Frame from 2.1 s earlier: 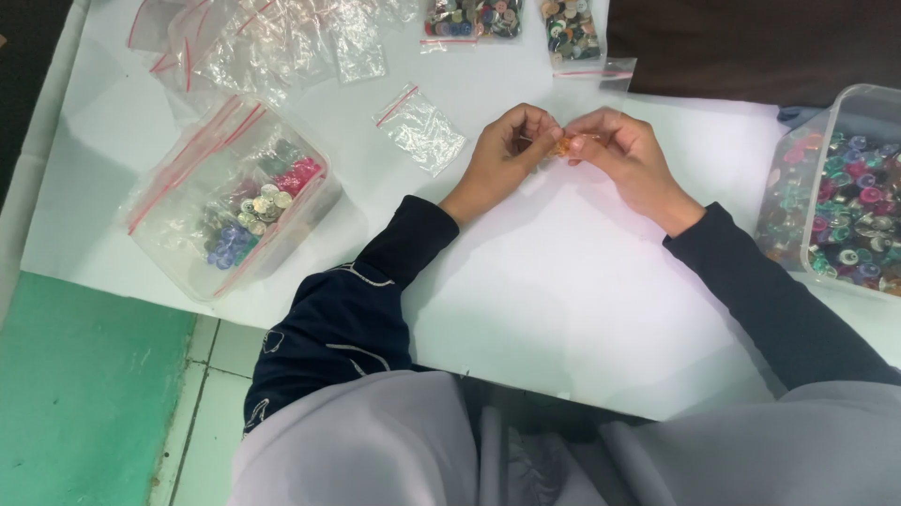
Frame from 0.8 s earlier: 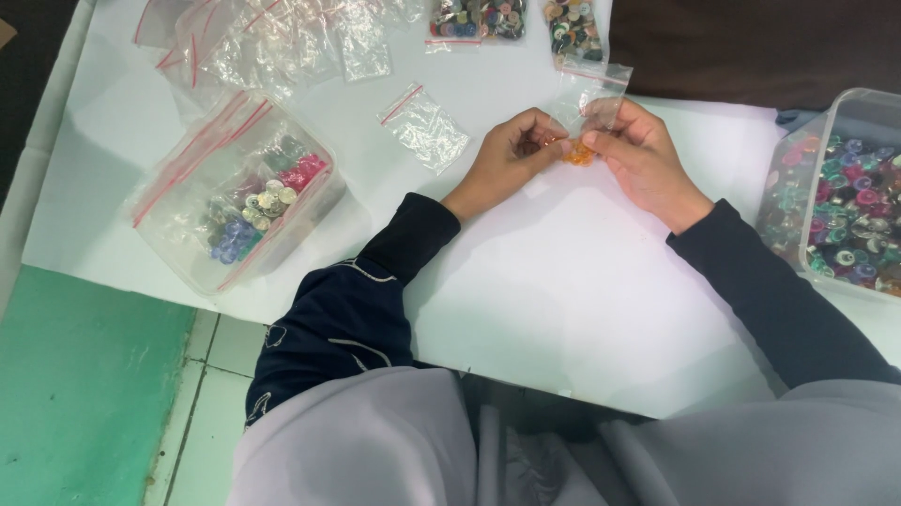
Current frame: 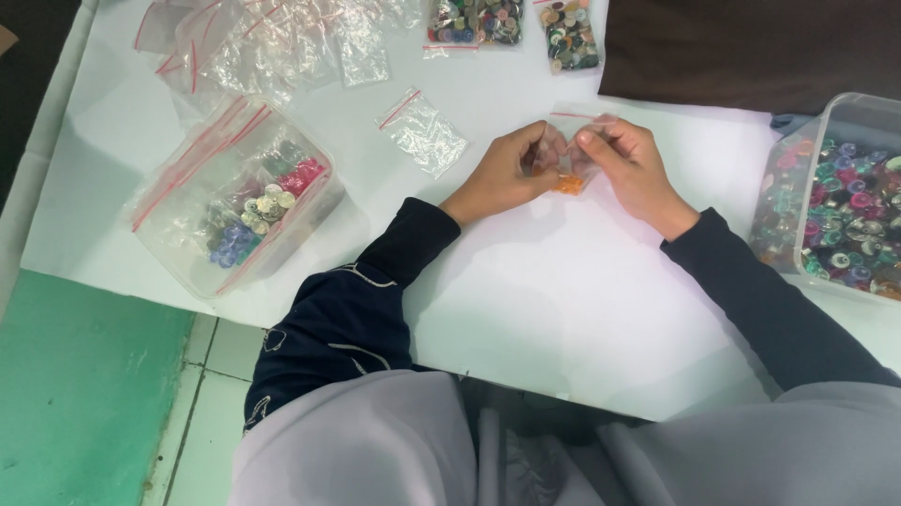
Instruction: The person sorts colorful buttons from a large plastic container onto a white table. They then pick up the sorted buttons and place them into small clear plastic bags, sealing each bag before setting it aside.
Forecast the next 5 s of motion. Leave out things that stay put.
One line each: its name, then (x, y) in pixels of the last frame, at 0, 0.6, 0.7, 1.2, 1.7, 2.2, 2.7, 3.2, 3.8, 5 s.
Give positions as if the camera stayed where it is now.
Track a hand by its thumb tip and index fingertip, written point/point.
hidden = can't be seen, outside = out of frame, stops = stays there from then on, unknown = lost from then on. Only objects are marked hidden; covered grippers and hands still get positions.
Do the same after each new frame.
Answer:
small zip bag of orange buttons: (572, 156) (562, 164) (561, 164) (562, 165) (561, 166) (559, 170) (557, 172) (523, 135) (338, 160) (318, 175)
left hand: (559, 174)/(562, 156) (548, 135)/(547, 149) (549, 127)/(551, 148) (546, 126)/(551, 150) (545, 123)/(555, 140) (548, 128)/(554, 146) (553, 137)/(546, 149) (516, 115)/(513, 128) (302, 159)/(290, 177) (267, 147)/(263, 135)
right hand: (578, 132)/(576, 144) (579, 127)/(573, 155) (577, 127)/(576, 160) (580, 126)/(576, 163) (576, 124)/(569, 161) (569, 133)/(563, 161) (568, 133)/(563, 162) (550, 99)/(541, 119) (336, 92)/(348, 95) (337, 148)/(320, 116)

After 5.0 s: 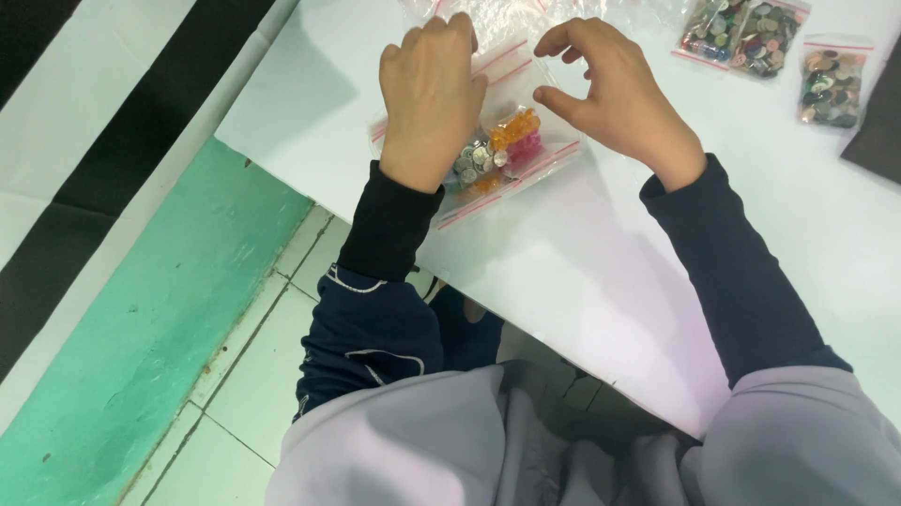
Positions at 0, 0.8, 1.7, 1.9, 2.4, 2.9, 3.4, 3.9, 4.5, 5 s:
small zip bag of orange buttons: (510, 115) (515, 128) (506, 134) stops
empty clear zip bag: (650, 108) (650, 108) (643, 130) (650, 140) (710, 151) (824, 180) stops
left hand: (455, 74)/(461, 60) (492, 120)/(476, 64) (619, 164)/(625, 150) (620, 185)/(623, 179) (736, 189)/(756, 181) outside outside outside outside outside
right hand: (541, 94)/(542, 58) (485, 158)/(554, 183) (640, 170)/(641, 131) (648, 213)/(653, 177) (768, 259)/(782, 214) outside outside outside outside outside

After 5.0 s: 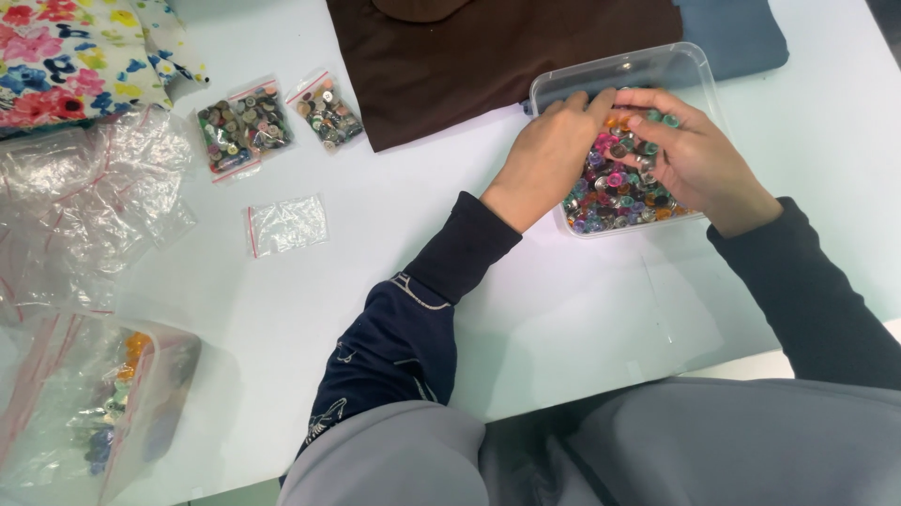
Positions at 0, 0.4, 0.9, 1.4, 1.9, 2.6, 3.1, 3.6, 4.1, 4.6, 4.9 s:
translucent teal button: hidden hidden hidden hidden hidden (582, 128) (499, 142) (448, 170) (450, 169) (449, 167) (450, 161)
translucent teal button: hidden hidden hidden hidden hidden hidden (589, 124) (484, 161) (489, 157) stops
left hand: (562, 141)/(609, 100) (590, 144)/(599, 130) (563, 141)/(583, 157) (582, 125)/(602, 115) (599, 126)/(617, 123) (567, 128)/(575, 126) (499, 145)/(500, 137) (455, 181)/(454, 171) (469, 183)/(457, 165) (463, 176)/(456, 161) (455, 171)/(453, 161)
right hand: (630, 118)/(610, 100) (634, 144)/(607, 99) (636, 158)/(626, 131) (673, 126)/(651, 120) (678, 109)/(647, 115) (654, 146)/(646, 141) (599, 132)/(585, 119) (492, 170)/(488, 156) (482, 165)/(496, 148) (492, 159)/(499, 146) (490, 158)/(496, 145)

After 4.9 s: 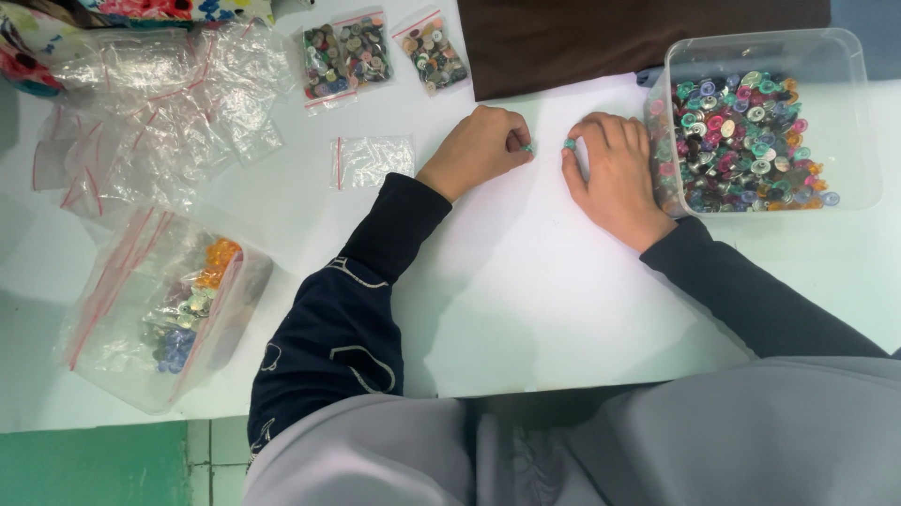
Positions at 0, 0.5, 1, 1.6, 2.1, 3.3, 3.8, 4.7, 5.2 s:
translucent teal button: (529, 146) (527, 144) (523, 142) (528, 143) hidden (536, 166) stops
translucent teal button: hidden hidden hidden hidden hidden (723, 138) (727, 139) (440, 168) (442, 170)
translucent teal button: hidden hidden hidden hidden hidden (728, 133) (721, 133) (481, 168) (484, 166)
left hand: (525, 158)/(524, 146) (520, 153)/(523, 142) (516, 151)/(520, 138) (513, 142)/(525, 130) (680, 108)/(704, 80) (695, 141)/(733, 118) (719, 153)/(715, 140) (432, 171)/(446, 169) (436, 173)/(451, 164)
right hand: (564, 150)/(573, 138) (564, 149)/(572, 135) (563, 149)/(573, 136) (572, 151)/(576, 138) (702, 180)/(750, 124) (725, 139)/(706, 130) (703, 142)/(692, 107) (481, 165)/(483, 171) (478, 171)/(477, 157)

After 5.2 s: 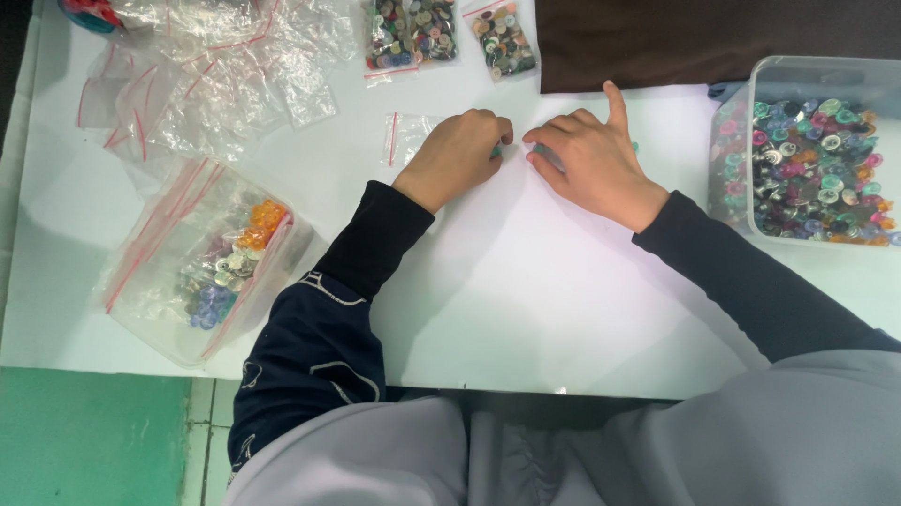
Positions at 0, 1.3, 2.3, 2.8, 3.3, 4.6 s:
left hand: (486, 153)/(502, 146) (757, 162)/(792, 136) (742, 141)/(785, 148) (722, 167)/(757, 154) (741, 155)/(754, 170) (560, 179)/(548, 192)
right hand: (532, 155)/(531, 142) (792, 170)/(796, 133) (824, 163)/(810, 150) (818, 166)/(799, 149) (787, 168)/(798, 174) (622, 200)/(618, 186)

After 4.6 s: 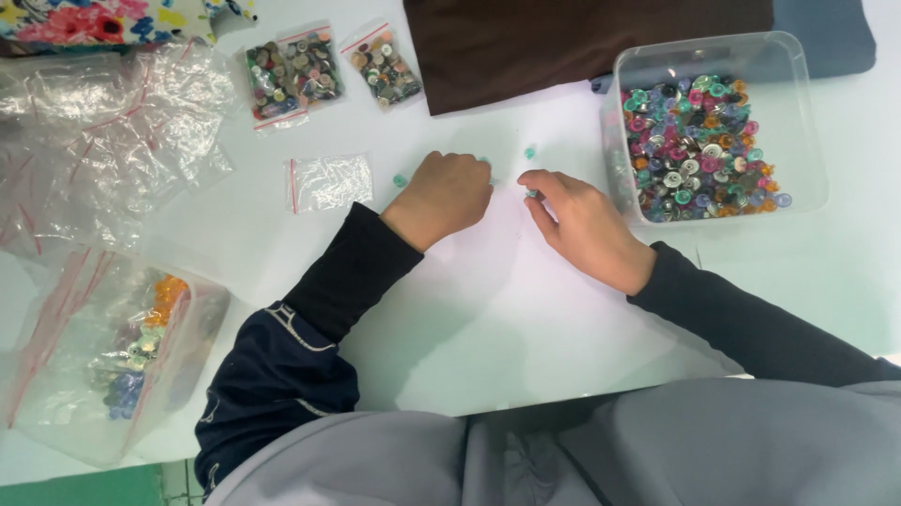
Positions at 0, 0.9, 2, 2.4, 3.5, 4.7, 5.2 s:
translucent teal button: (532, 194) (537, 164) (525, 155) hidden hidden hidden hidden
translucent teal button: hidden hidden hidden hidden (618, 93) (406, 165) hidden
translucent teal button: hidden hidden hidden (677, 108) (661, 102) (449, 154) hidden
left hand: (477, 187)/(468, 202) (476, 178)/(467, 191) (613, 129)/(630, 143) (606, 119)/(633, 134) (612, 93)/(602, 97) (392, 165)/(399, 164) (462, 102)/(482, 103)
right hand: (530, 200)/(524, 188) (534, 180)/(527, 171) (681, 124)/(681, 136) (677, 124)/(668, 103) (650, 117)/(664, 90) (459, 158)/(446, 154) (520, 123)/(513, 112)

